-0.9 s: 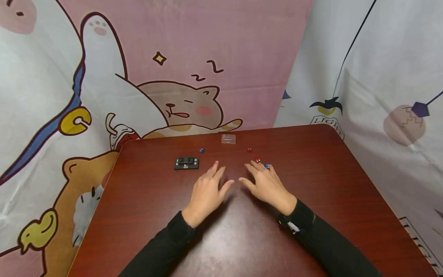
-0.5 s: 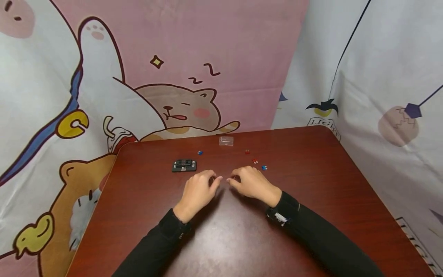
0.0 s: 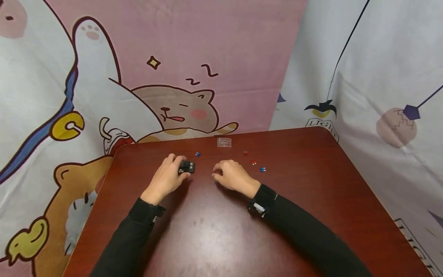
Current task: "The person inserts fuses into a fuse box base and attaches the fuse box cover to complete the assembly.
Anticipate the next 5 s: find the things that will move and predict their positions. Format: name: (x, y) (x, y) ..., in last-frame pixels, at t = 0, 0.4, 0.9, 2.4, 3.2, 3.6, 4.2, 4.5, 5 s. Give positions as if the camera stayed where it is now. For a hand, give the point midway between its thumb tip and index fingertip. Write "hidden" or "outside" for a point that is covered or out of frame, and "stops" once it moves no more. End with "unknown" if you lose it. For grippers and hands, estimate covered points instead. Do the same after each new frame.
black fuse box base: (183, 167) (182, 167) (182, 166) (212, 173) (227, 176) stops
left hand: (186, 168) (174, 169) (173, 168) (203, 175) (219, 178) stops
right hand: (211, 176) (196, 172) (190, 167) (219, 174) (234, 177) (234, 178) (243, 166) (254, 161) (261, 166)

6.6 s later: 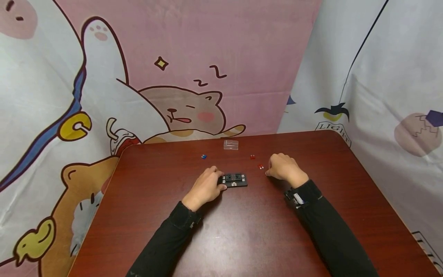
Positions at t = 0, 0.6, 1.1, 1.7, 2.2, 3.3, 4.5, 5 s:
right hand: (268, 173) (263, 169) (246, 172) (239, 172) (237, 172) (236, 175) (237, 174) (252, 164)

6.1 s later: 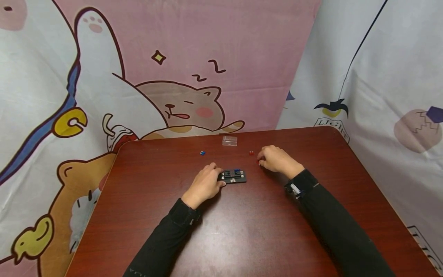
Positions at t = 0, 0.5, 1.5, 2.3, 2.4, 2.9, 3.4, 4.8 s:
red blade fuse: (260, 163) (259, 164) (246, 165) (237, 172) stops
right hand: (258, 162) (258, 162) (246, 166) (238, 175) stops

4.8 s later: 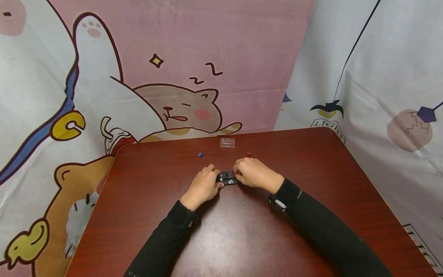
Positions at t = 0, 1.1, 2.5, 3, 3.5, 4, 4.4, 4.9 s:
right hand: (235, 178) (249, 161) (249, 155) stops

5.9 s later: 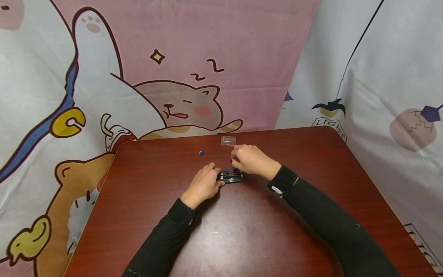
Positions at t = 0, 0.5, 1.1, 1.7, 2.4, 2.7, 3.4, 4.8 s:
red blade fuse: (233, 161) (228, 165) (226, 167) (225, 169) stops
right hand: (232, 163) (227, 167) (225, 169) (226, 171) (226, 173) (226, 173) (225, 171) (236, 176)

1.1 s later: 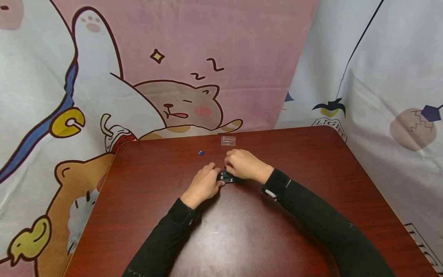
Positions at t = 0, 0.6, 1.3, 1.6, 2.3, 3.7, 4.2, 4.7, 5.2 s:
right hand: (225, 169) (226, 171) (226, 173) (226, 173) (225, 170) (236, 176) stops

